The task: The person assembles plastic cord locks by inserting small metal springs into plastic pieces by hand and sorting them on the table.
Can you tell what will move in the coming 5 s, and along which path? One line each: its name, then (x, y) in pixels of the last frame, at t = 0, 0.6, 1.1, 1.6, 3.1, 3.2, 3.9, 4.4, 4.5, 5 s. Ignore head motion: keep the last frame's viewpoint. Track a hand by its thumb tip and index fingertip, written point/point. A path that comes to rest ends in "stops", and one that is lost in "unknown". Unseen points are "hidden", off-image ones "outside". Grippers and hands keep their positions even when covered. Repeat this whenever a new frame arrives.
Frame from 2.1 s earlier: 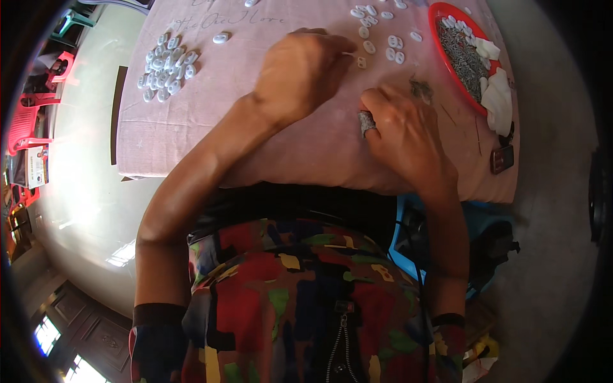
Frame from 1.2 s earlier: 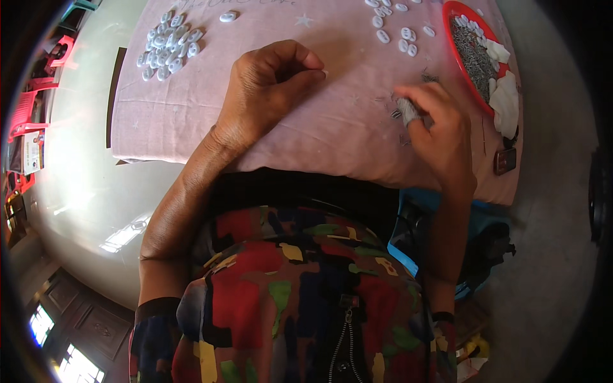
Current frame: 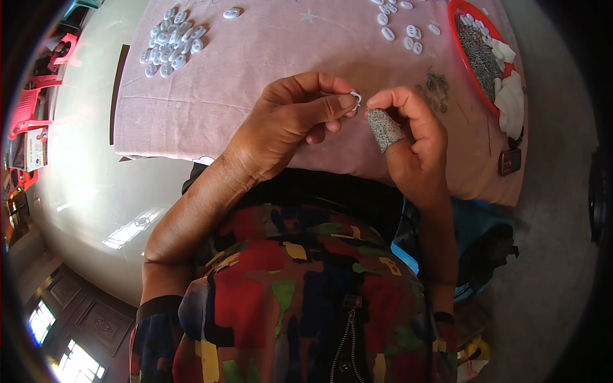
white plastic cord lock plunger: (355, 100) (357, 105) (356, 106) (358, 109) (343, 99) (343, 97) (341, 94) (336, 86) (334, 86) (340, 92)
small metal spring: (366, 109) (365, 112) (365, 113) (363, 117) (348, 105) (349, 104) (351, 99) (345, 90) stops
white oval cord lock shell: (388, 34) (388, 34) (388, 34) (388, 34) (388, 34) (388, 34) (365, 65) (358, 93) (356, 96) (354, 100)
left hand: (347, 99)/(352, 97) (350, 107)/(354, 102) (350, 110)/(353, 104) (351, 116)/(353, 107) (344, 103)/(346, 102) (343, 101)/(346, 101) (337, 95)/(342, 94) (327, 87)/(337, 84) (326, 86)/(335, 83) (328, 95)/(339, 88)
right hand: (387, 125)/(375, 105) (383, 128)/(378, 103) (380, 129)/(379, 106) (376, 131)/(377, 110) (367, 115)/(366, 103) (372, 111)/(369, 99) (384, 73)/(372, 59) (376, 105)/(362, 89) (381, 106)/(364, 86) (371, 113)/(364, 88)

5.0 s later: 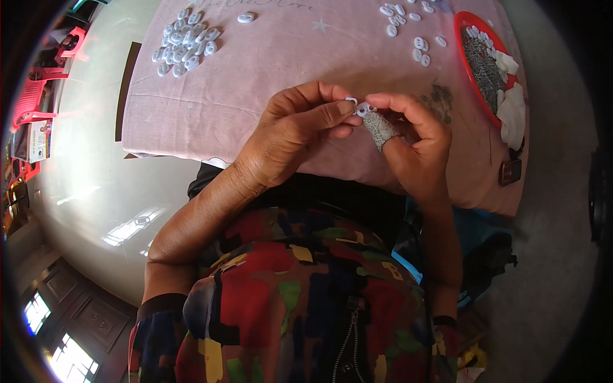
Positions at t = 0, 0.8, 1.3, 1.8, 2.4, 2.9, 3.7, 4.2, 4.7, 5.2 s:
white plastic cord lock plunger: (351, 102) (352, 100) (356, 108) (356, 110) (361, 115) (360, 112) (360, 107) stops
small metal spring: (358, 102) (363, 106) (363, 116) (362, 118) hidden hidden hidden hidden hidden hidden
white oval cord lock shell: (364, 110) (378, 113) (374, 119) (371, 120) (368, 120) (366, 116) (371, 108) (369, 110) (368, 106) (373, 114)
left hand: (340, 105)/(350, 98) (346, 103)/(350, 100) (352, 112)/(353, 108) (352, 114)/(353, 110) (352, 117)/(356, 115) (353, 115)/(356, 115) (348, 99)/(358, 104) (354, 111)/(359, 106) stops
right hand: (380, 123)/(374, 99) (387, 126)/(381, 104) (390, 137)/(378, 105) (385, 138)/(375, 106) (381, 137)/(374, 110) (382, 130)/(371, 105) (389, 119)/(374, 95) (383, 120)/(374, 96) (385, 119)/(372, 92) (393, 133)/(379, 99)

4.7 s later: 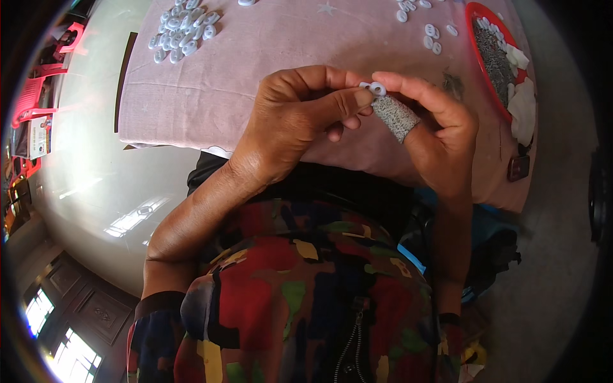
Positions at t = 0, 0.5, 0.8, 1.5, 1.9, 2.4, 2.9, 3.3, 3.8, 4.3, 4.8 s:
white plastic cord lock plunger: (365, 86) (366, 89) (367, 90) (366, 92) (369, 98) (367, 93) (367, 92) (367, 92) (370, 89) (372, 103) (367, 103)
white oval cord lock shell: (377, 90) (383, 98) (380, 97) (382, 90) (382, 92) (378, 92) (376, 93) (373, 93) (374, 91) (377, 103) (374, 104)
right hand: (395, 105)/(381, 76) (403, 120)/(389, 83) (403, 119)/(387, 83) (402, 110)/(390, 78) (401, 111)/(390, 79) (398, 110)/(385, 80) (395, 108)/(380, 80) (390, 105)/(377, 78) (371, 108)/(376, 76) (381, 123)/(374, 84) (378, 120)/(373, 80)

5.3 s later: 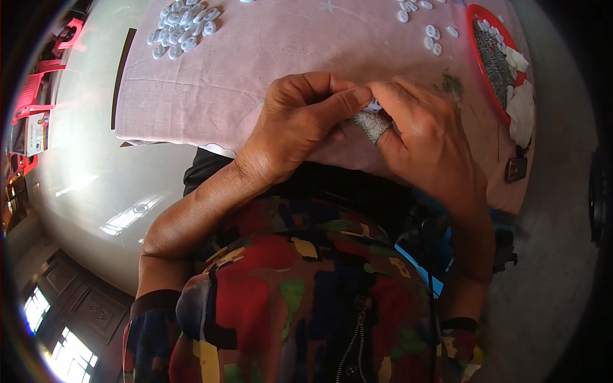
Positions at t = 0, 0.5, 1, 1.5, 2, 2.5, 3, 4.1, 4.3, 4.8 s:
handful of white cord lock pieces: hidden hidden outside outside outside outside outside (409, 26) (410, 30) (432, 41)
left hand: (362, 96)/(367, 103) (359, 101)/(359, 104) (253, 6)/outside outside outside outside outside (389, 6)/outside (416, 7)/outside (427, 43)/(426, 17)
right hand: (385, 112)/(376, 90) (376, 116)/(378, 105) (387, 113)/(382, 91) (459, 117)/(462, 97) (461, 130)/(464, 98) (457, 125)/(463, 97) (454, 126)/(460, 97) (453, 123)/(457, 95) (453, 120)/(458, 94) (461, 110)/(465, 93)

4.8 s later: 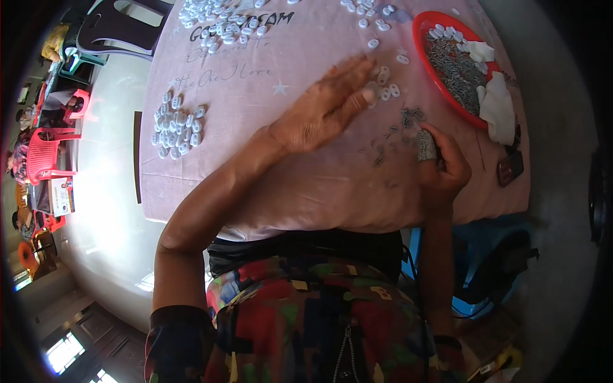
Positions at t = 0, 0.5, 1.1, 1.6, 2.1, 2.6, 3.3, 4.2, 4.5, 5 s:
handful of white cord lock pieces: (378, 86) (369, 92) (369, 92) (364, 95) (341, 80) stops
left hand: (369, 95)/(368, 62) (374, 48)/(374, 33) (379, 69)/(383, 55) (342, 93)/(352, 75) (342, 139)/(349, 113) (332, 147)/(340, 128) (316, 139)/(321, 128) (277, 162)/(280, 154) (277, 157)/(280, 150) (282, 157)/(281, 149)
right hand: (427, 141)/(425, 124) (427, 144)/(427, 126) (424, 147)/(424, 125) (410, 157)/(401, 132) (386, 111)/(372, 95) (375, 108)/(361, 94) (348, 144)/(335, 133) (369, 122)/(350, 103) (364, 106)/(346, 93) (391, 141)/(376, 125)

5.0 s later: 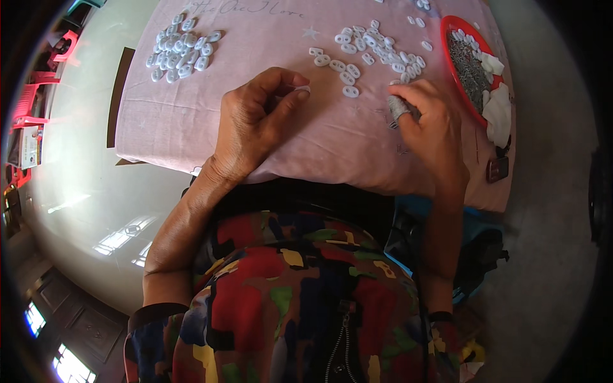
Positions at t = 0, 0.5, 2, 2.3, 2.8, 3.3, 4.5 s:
white oval cord lock shell: (303, 90) (294, 73) hidden (299, 89) stops
white plastic cord lock plunger: hidden hidden (329, 90) (314, 109) (318, 111) (317, 115) (335, 135)
left hand: (301, 93)/(300, 87) (288, 82)/(297, 68) (323, 87)/(326, 95) (307, 105)/(315, 103) (312, 110)/(321, 104) (312, 113)/(317, 107) (330, 132)/(335, 127)
right hand: (408, 107)/(397, 89) (396, 80)/(381, 61) (395, 132)/(383, 114) (394, 145)/(381, 120) (380, 162)/(369, 138) (366, 183)/(355, 166) (362, 153)/(350, 135)

